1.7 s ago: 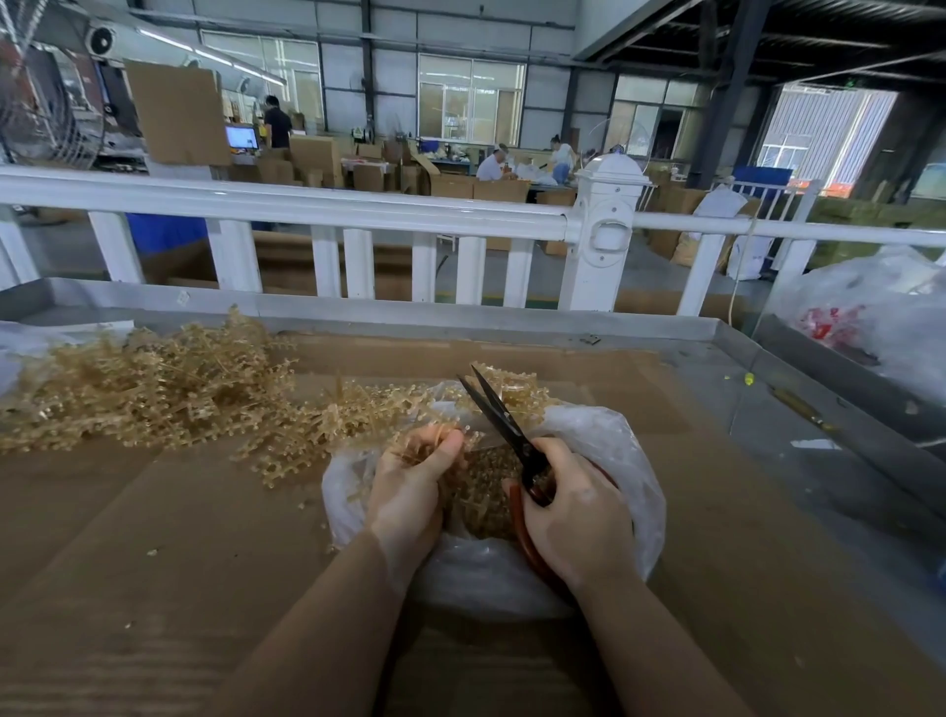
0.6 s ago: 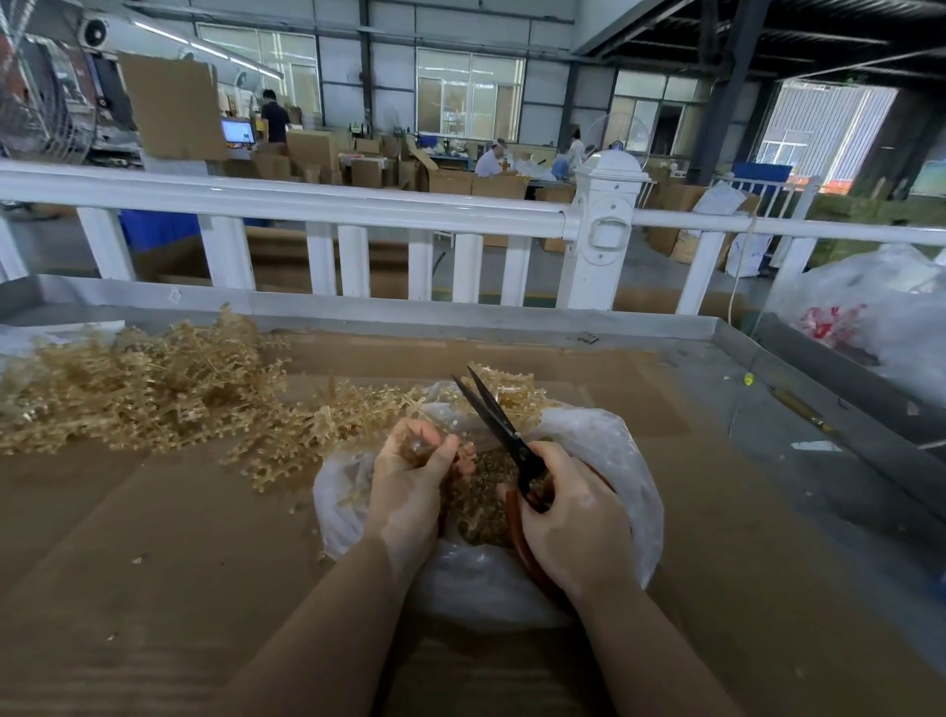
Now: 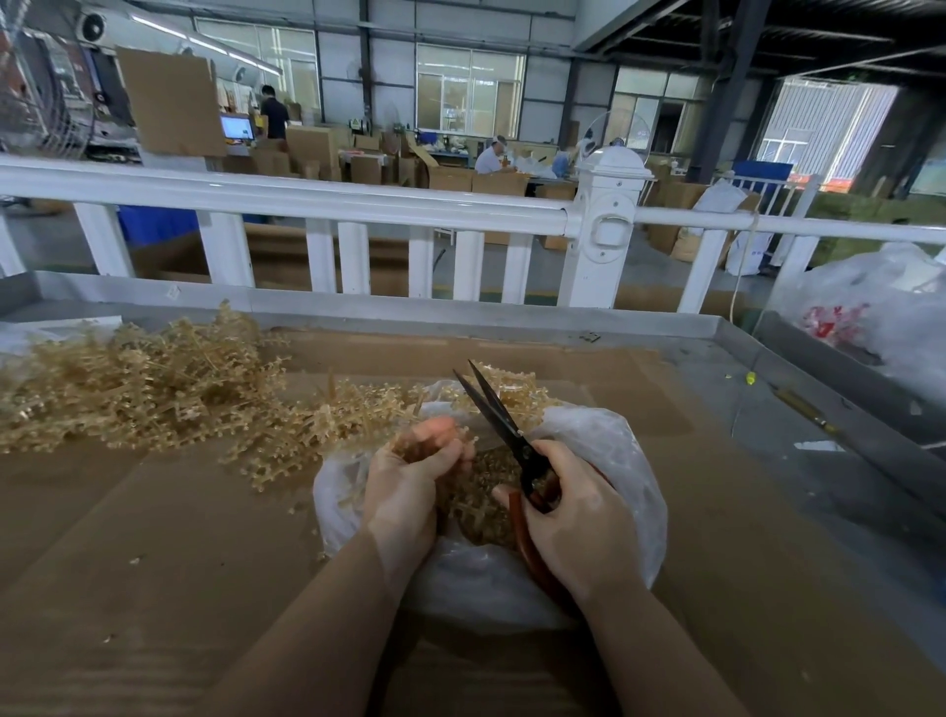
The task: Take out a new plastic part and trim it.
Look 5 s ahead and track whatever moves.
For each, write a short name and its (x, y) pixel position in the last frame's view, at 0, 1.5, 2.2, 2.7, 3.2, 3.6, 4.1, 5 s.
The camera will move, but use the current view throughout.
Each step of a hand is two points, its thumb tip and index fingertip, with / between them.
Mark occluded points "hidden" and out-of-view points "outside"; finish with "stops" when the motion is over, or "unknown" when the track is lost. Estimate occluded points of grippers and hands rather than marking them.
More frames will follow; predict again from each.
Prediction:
red-handled black scissors: (529, 460) (508, 470) (512, 461) (506, 465) (503, 474) stops
gold plastic sprig: (430, 442) (400, 407) (409, 399) (414, 408) (412, 423) (413, 428) (418, 424) (428, 432)
left hand: (461, 448)/(458, 426) (442, 438)/(428, 414) (463, 430)/(447, 405) (460, 442)/(454, 421) (449, 434)/(450, 426) (446, 437)/(442, 424) (447, 448)/(446, 447) (453, 442)/(447, 444)
right hand: (498, 486)/(522, 446) (481, 499)/(500, 455) (475, 479)/(495, 461) (469, 475)/(490, 464) (469, 488)/(488, 474) stops

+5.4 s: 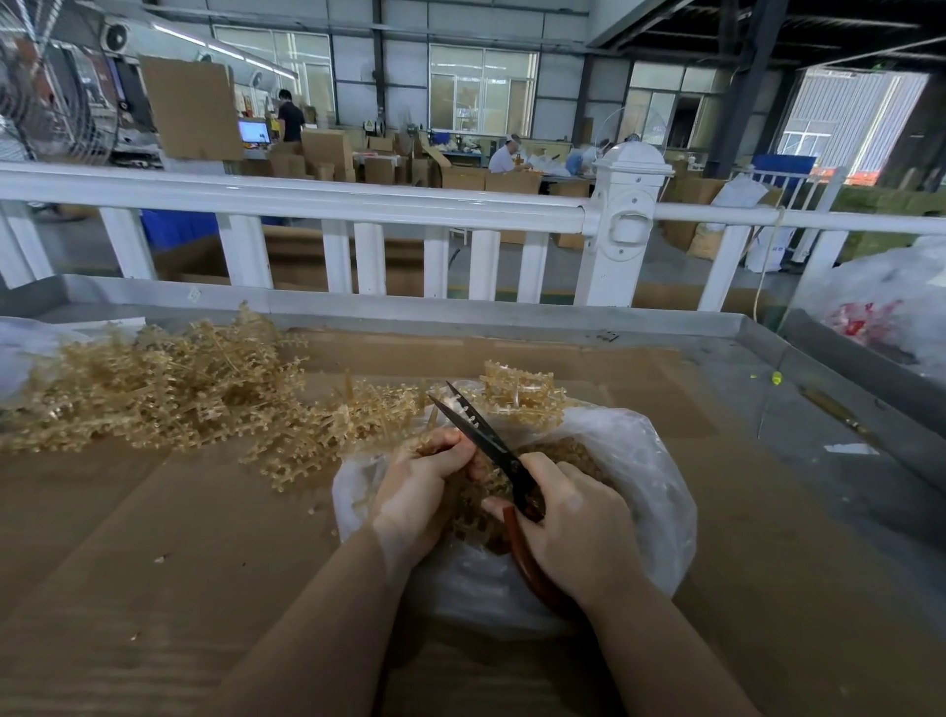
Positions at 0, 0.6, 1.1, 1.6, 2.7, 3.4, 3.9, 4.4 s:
gold plastic sprig: (448, 436) (452, 433) (454, 426) (455, 428) (459, 431) (459, 433) (468, 447) (468, 446)
left hand: (474, 451)/(464, 452) (471, 433)/(478, 430) (476, 430)/(485, 431) (475, 434)/(475, 437) (481, 433)/(485, 439) (483, 431)/(487, 438) (489, 442)/(502, 447) (478, 427)/(497, 437)
right hand: (484, 494)/(512, 473) (484, 486)/(509, 463) (488, 476)/(510, 456) (486, 480)/(509, 456) (487, 482)/(514, 464) (491, 482)/(515, 466) (493, 479)/(515, 457) (500, 481)/(519, 457)

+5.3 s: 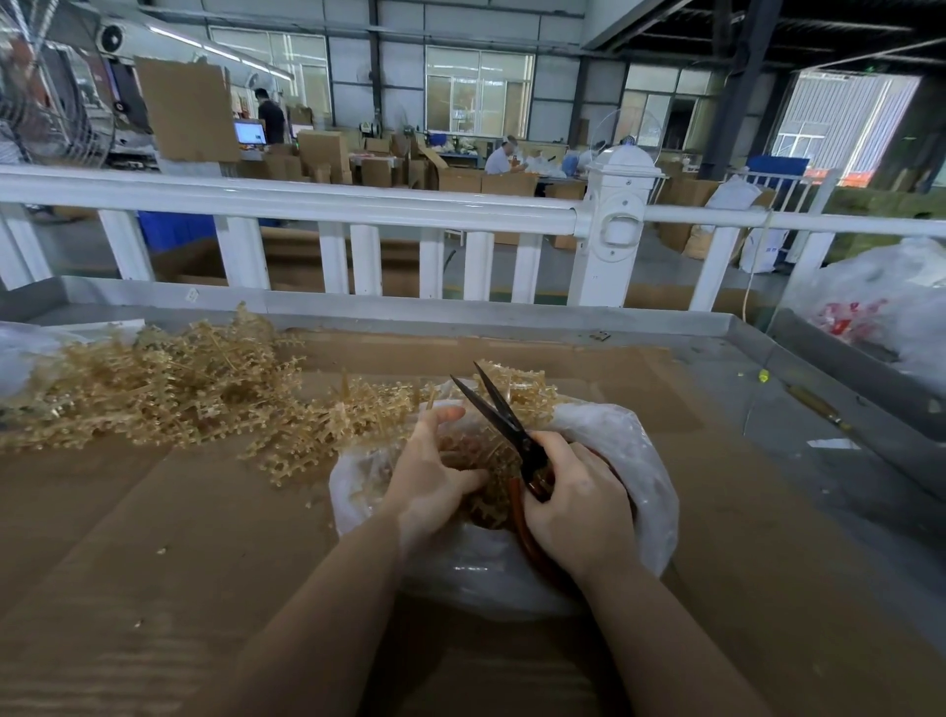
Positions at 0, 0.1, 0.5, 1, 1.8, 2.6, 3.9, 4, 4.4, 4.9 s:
red-handled black scissors: (529, 452) (530, 454) (536, 449) (534, 450) (523, 457) (522, 458) (511, 470) stops
gold plastic sprig: (470, 451) (471, 454) (483, 433) (482, 427) (449, 410) (436, 397) (445, 403) (445, 403) (454, 407) (455, 407)
left hand: (490, 473)/(469, 410) (498, 478)/(470, 408) (484, 461)/(433, 404) (489, 452)/(477, 437) (459, 432)/(453, 427) (457, 442)/(419, 405) (460, 444)/(443, 416) (460, 446)/(440, 417) (472, 454)/(456, 419) (464, 451)/(447, 414)
right hand: (521, 476)/(526, 434) (522, 476)/(527, 434) (525, 473)/(533, 434) (518, 477)/(529, 431) (513, 480)/(520, 437) (502, 488)/(515, 441) (481, 487)/(502, 452) (478, 489)/(501, 457) stops

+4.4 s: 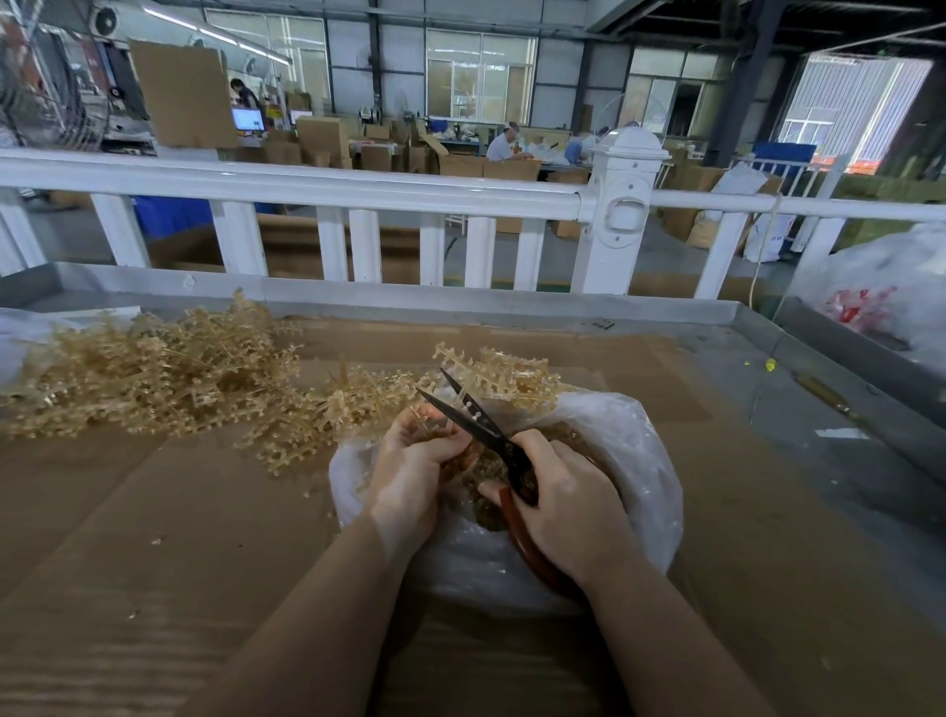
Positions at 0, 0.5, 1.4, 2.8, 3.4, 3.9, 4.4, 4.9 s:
red-handled black scissors: (516, 460) (517, 462) (517, 461) (519, 459) (528, 451) (546, 444) (517, 458) (516, 460)
gold plastic sprig: (455, 395) (456, 395) (460, 393) (439, 396) (435, 396) (440, 398) (468, 447) (468, 453)
left hand: (473, 444)/(457, 408) (465, 440)/(447, 402) (471, 445)/(460, 415) (456, 432)/(448, 412) (451, 435)/(425, 403) (453, 430)/(433, 402) (463, 432)/(460, 422) (452, 422)/(465, 420)
right hand: (482, 475)/(503, 446) (484, 481)/(505, 449) (480, 479)/(503, 442) (487, 479)/(508, 445) (499, 467)/(519, 436) (518, 459)/(545, 426) (493, 480)/(516, 438) (491, 482)/(510, 437)

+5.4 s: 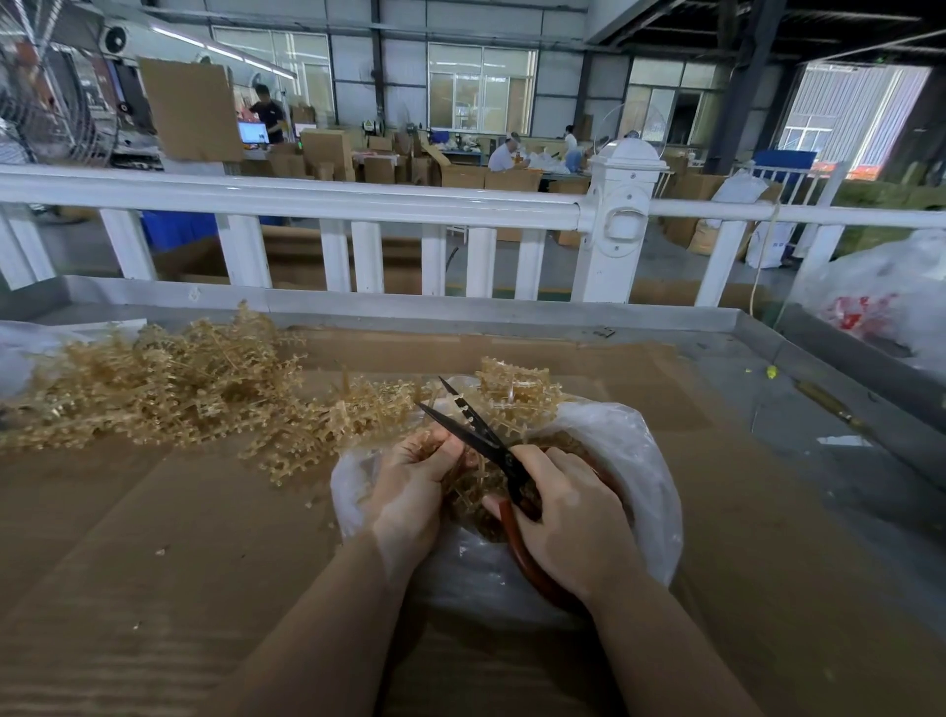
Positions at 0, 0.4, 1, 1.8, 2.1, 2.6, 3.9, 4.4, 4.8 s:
gold plastic sprig: (467, 448) (465, 446) (468, 462) (464, 443) (466, 443) (495, 444) (462, 409) (470, 406) (466, 424)
left hand: (459, 443)/(475, 438) (466, 441)/(480, 438) (456, 444)/(468, 431) (467, 445)/(482, 431) (465, 445)/(477, 436) (482, 450)/(494, 455) (457, 442)/(452, 420) (464, 444)/(460, 425) (438, 421)/(455, 414)

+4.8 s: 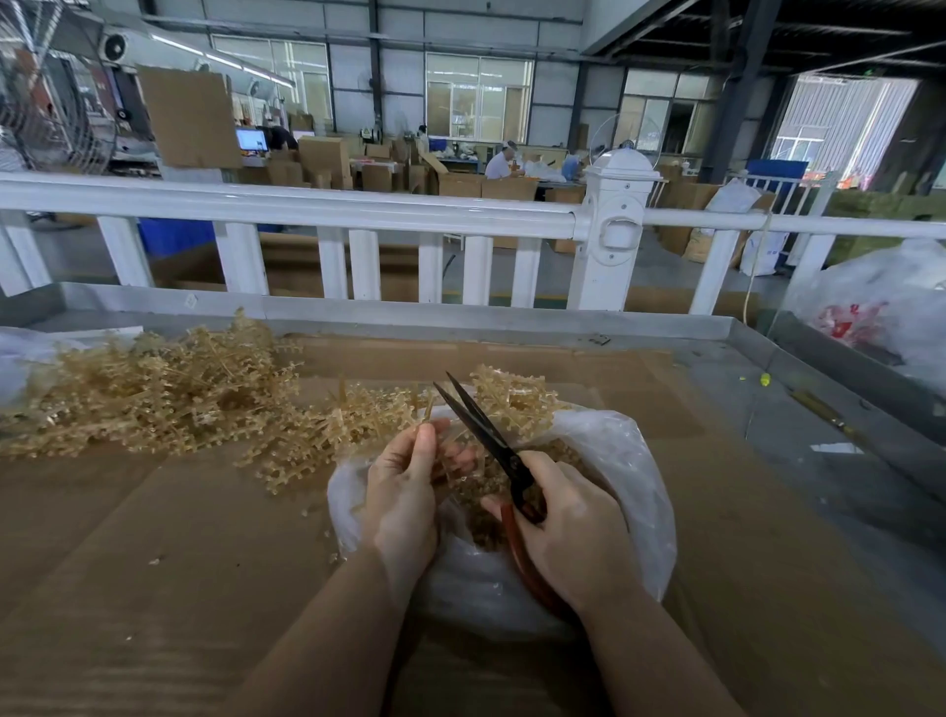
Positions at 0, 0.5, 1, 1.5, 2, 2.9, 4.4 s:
gold plastic sprig: (463, 432) (457, 417) (454, 441) (456, 448) (452, 438) (449, 432) (422, 420)
left hand: (434, 429)/(452, 422) (449, 444)/(440, 439) (458, 444)/(436, 428) (452, 447)/(457, 437) (468, 456)/(461, 421) (458, 450)/(460, 423) (434, 443)/(426, 420)
right hand: (489, 493)/(506, 457) (492, 491)/(510, 460) (487, 496)/(506, 463) (486, 494)/(507, 463) (487, 493)/(505, 462) (490, 497)/(504, 462) (477, 511)/(498, 473)

